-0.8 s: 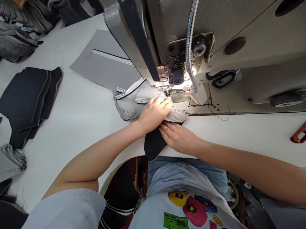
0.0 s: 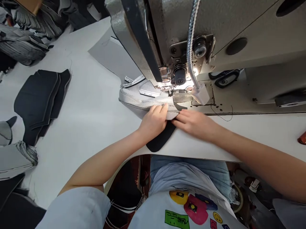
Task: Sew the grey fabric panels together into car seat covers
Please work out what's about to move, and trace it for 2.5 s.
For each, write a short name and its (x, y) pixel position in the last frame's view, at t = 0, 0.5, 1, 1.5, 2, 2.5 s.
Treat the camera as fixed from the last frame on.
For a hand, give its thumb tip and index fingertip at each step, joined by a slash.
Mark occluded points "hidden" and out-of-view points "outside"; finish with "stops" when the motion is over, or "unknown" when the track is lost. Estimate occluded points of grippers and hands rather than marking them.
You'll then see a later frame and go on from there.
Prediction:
grey fabric panel with white strips: (136, 86) (135, 86) (134, 79) (133, 79) (133, 79) (133, 76)
black curved fabric piece: (164, 134) (159, 127) (150, 118) (149, 114) (147, 116) (144, 111)
left hand: (161, 116)/(167, 106) (162, 110)/(168, 102) (164, 106)/(167, 104) (166, 104)/(170, 99) (165, 108)/(170, 100) (165, 104)/(169, 102)
right hand: (177, 123)/(172, 124) (176, 119)/(177, 124) (164, 130)/(162, 121) (173, 111)/(170, 110) (175, 111)/(175, 116) (166, 121)/(162, 112)

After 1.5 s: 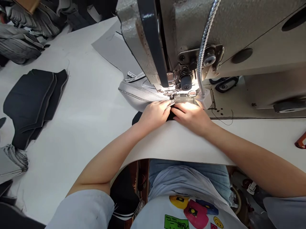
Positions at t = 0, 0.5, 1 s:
right hand: (174, 115)/(172, 113) (177, 114)/(177, 119) (167, 125)/(164, 116)

